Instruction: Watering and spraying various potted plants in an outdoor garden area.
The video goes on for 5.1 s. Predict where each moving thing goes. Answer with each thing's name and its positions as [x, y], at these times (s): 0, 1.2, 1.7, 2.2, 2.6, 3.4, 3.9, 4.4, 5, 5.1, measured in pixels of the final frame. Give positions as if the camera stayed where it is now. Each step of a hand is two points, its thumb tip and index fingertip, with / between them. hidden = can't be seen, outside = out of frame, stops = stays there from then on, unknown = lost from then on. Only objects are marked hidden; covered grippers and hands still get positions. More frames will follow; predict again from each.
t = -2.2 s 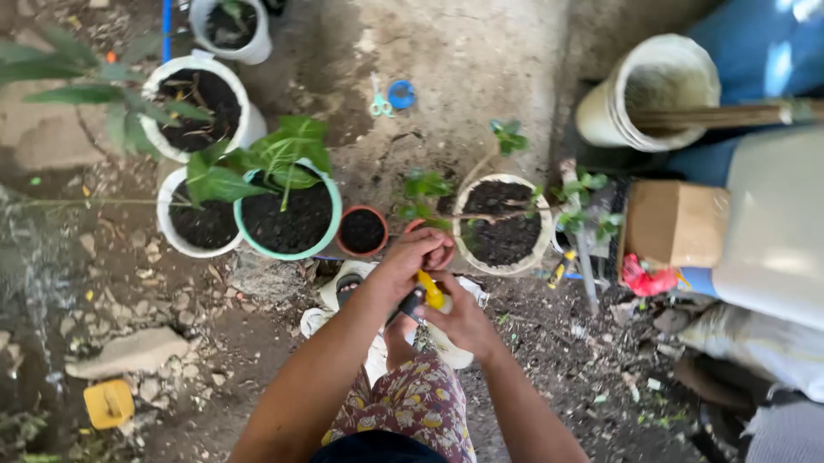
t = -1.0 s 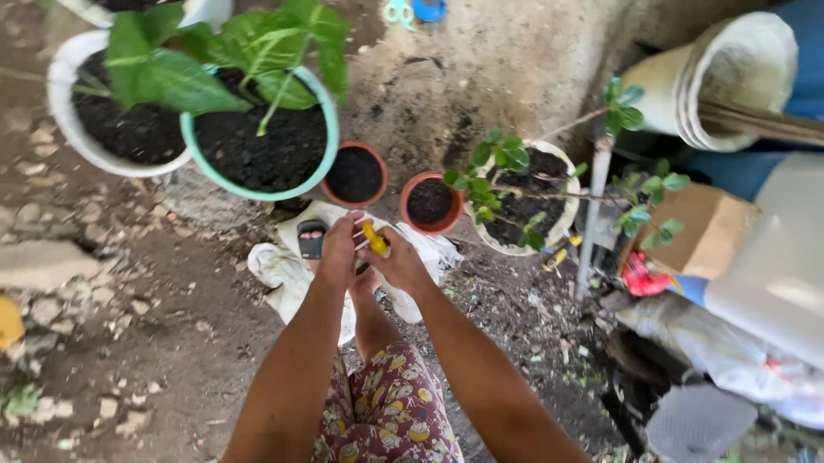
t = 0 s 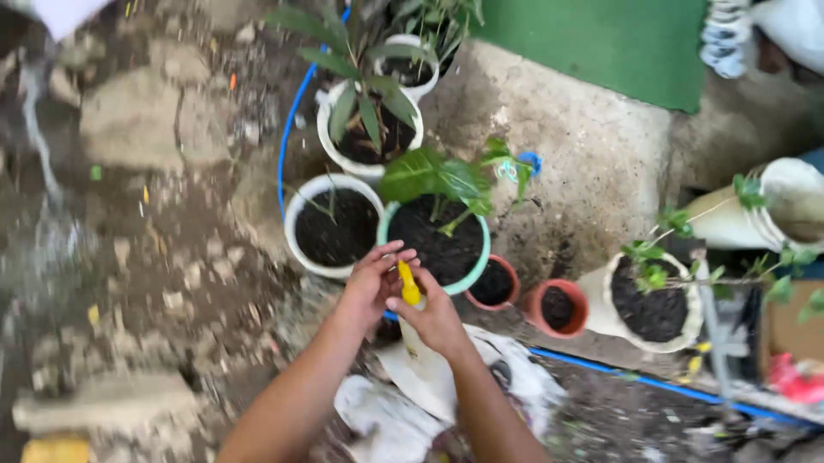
white spray bottle with yellow nozzle: [424, 340] [248, 153] [194, 21] outside outside outside outside outside outside outside
left hand: [393, 261]/[400, 251] [30, 116]/[59, 112] outside [345, 3]/[336, 35] [341, 40]/[343, 49] [345, 24]/[345, 40] [322, 10]/[337, 31] [320, 7]/[317, 17] outside/[297, 3] [314, 1]/[289, 4]
right hand: [392, 308]/[404, 272] [251, 109]/[273, 112] outside outside outside outside outside outside outside outside

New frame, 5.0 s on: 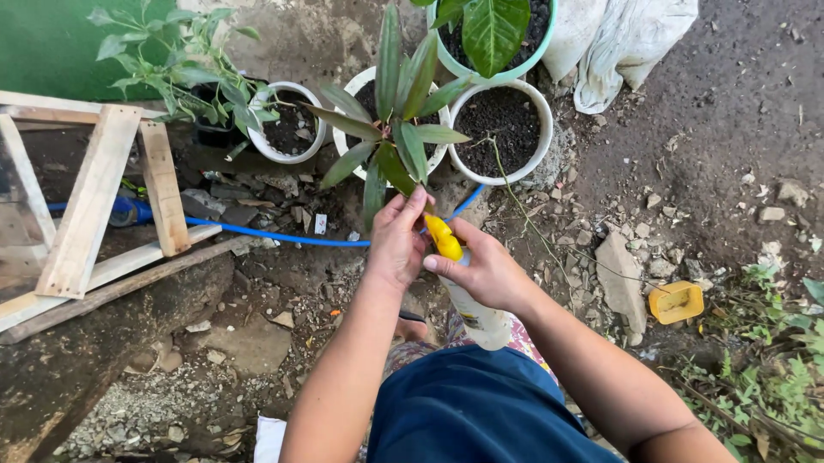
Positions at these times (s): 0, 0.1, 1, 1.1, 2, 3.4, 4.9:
white spray bottle with yellow nozzle: [469, 287] [464, 280] [439, 271] [439, 272] [405, 313] [395, 277] [378, 236]
left hand: [420, 194]/[427, 199] [404, 189]/[422, 211] [381, 143]/[398, 159] [384, 150]/[397, 158] [372, 239]/[389, 199] [372, 176]/[376, 171] [351, 121]/[346, 117]
right hand: [426, 265]/[438, 242] [421, 264]/[431, 237] [394, 248]/[407, 219] [396, 249]/[411, 225] [361, 282]/[379, 255] [352, 246]/[374, 220] [325, 198]/[350, 173]

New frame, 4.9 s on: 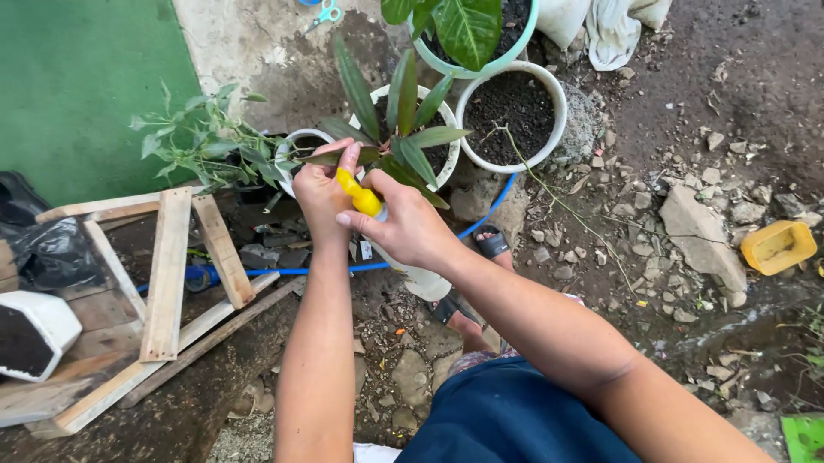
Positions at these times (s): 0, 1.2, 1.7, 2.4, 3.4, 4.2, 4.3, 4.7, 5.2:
white spray bottle with yellow nozzle: [399, 244] [443, 215] [439, 208] [427, 192] [432, 226] [405, 233] [404, 232] [387, 218] [368, 225]
left hand: [354, 146]/[350, 144] [382, 129]/[366, 88] [395, 121]/[394, 131] [390, 94]/[395, 99] [294, 138]/[281, 129] [372, 140]/[378, 145] [371, 144]/[374, 144] [355, 140]/[364, 137] [339, 125]/[341, 111]
right hand: [341, 220]/[362, 192] [396, 180]/[411, 163] [390, 176]/[407, 155] [374, 157]/[388, 115] [380, 217]/[386, 172] [360, 213]/[375, 180] [360, 210]/[373, 172] [345, 199]/[362, 169] [330, 200]/[349, 174]

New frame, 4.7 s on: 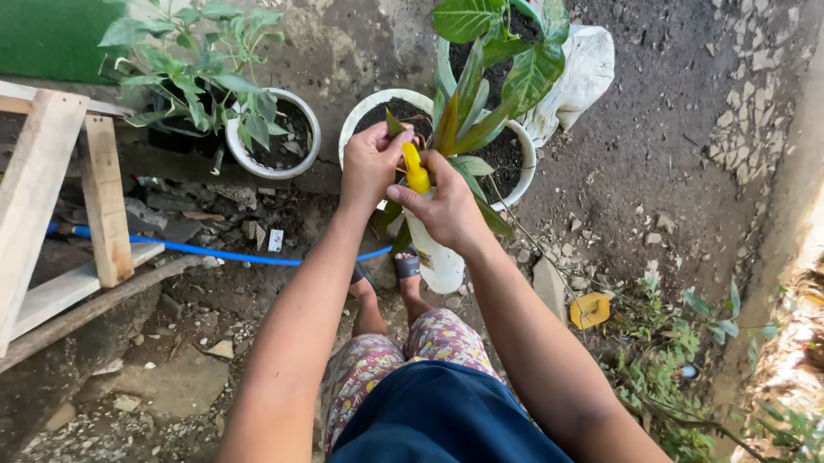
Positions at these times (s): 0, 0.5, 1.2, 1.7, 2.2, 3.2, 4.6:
white spray bottle with yellow nozzle: [429, 228] [420, 231] [503, 239] [511, 221] [514, 217] [501, 211] [501, 240]
left hand: [409, 133]/[412, 133] [400, 112]/[401, 97] [439, 104]/[447, 103] [445, 83]/[442, 88] [459, 127]/[452, 112] [470, 132]/[465, 133] [465, 163]/[471, 144]
right hand: [392, 194]/[409, 167] [389, 192]/[408, 170] [480, 202]/[487, 180] [479, 188]/[494, 146] [484, 191]/[512, 145] [476, 175]/[499, 144] [480, 209]/[491, 192]

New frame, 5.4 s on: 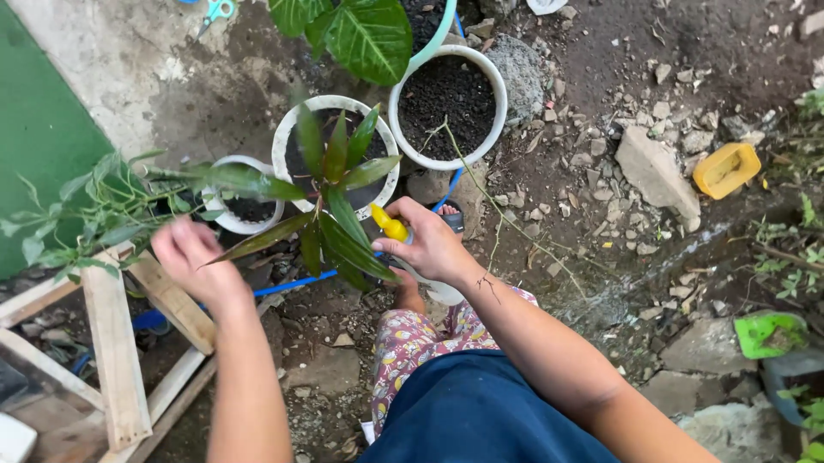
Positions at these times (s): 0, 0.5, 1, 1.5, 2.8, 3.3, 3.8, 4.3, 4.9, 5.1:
white spray bottle with yellow nozzle: [420, 260] [440, 275] [435, 281] [439, 274] [421, 259] [388, 268] [301, 317] [248, 305] [285, 275] [272, 273]
left hand: [179, 224]/[189, 221] [389, 239]/[377, 204] [329, 210]/[354, 203] [362, 203]/[365, 209] [367, 230]/[354, 218] [334, 200]/[335, 183] [268, 279]/[295, 257] [188, 277]/[201, 251] [276, 274]/[297, 254] [261, 279]/[271, 263]
right hand: [374, 249]/[386, 217] [393, 277]/[390, 229] [392, 293]/[395, 256] [397, 278]/[400, 239] [375, 259]/[380, 229] [354, 262]/[352, 229] [268, 312]/[266, 272] [200, 301]/[209, 274] [238, 295]/[237, 249] [227, 283]/[234, 255]

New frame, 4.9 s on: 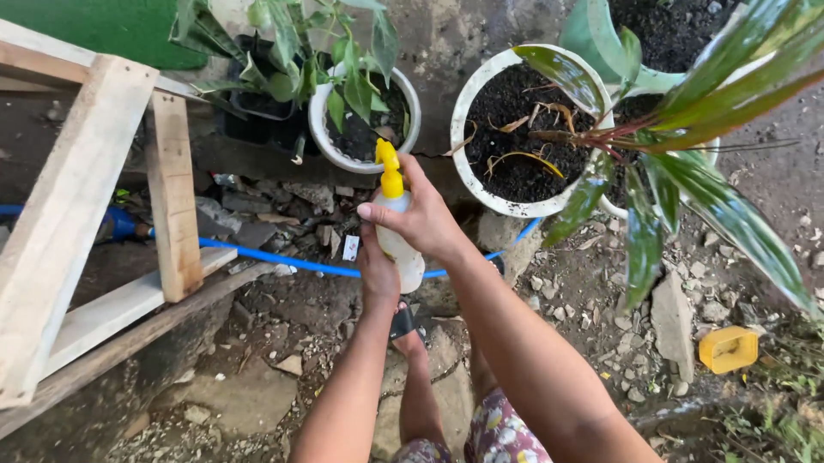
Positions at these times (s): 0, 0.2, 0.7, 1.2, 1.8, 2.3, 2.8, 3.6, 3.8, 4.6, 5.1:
white spray bottle with yellow nozzle: [397, 226] [390, 213] [371, 184] [382, 177] [412, 150] [417, 142] [444, 120] [359, 115] [390, 150] [403, 202] [390, 204]
left hand: [364, 223]/[391, 214] [356, 216]/[370, 204] [304, 80]/[281, 32] [290, 85]/[265, 23] [306, 21]/outside [317, 32]/outside [316, 46]/outside [175, 2]/outside [191, 50]/[164, 15] [356, 164]/[376, 156] [363, 197]/[380, 191]
right hand: [360, 213]/[383, 152] [350, 188]/[369, 159] [310, 155]/[335, 109] [328, 148]/[357, 113] [342, 91]/[384, 63] [356, 78]/[378, 35] [414, 46]/[433, 16] [282, 53]/outside [308, 101]/outside [372, 158]/[404, 106] [361, 160]/[399, 124]

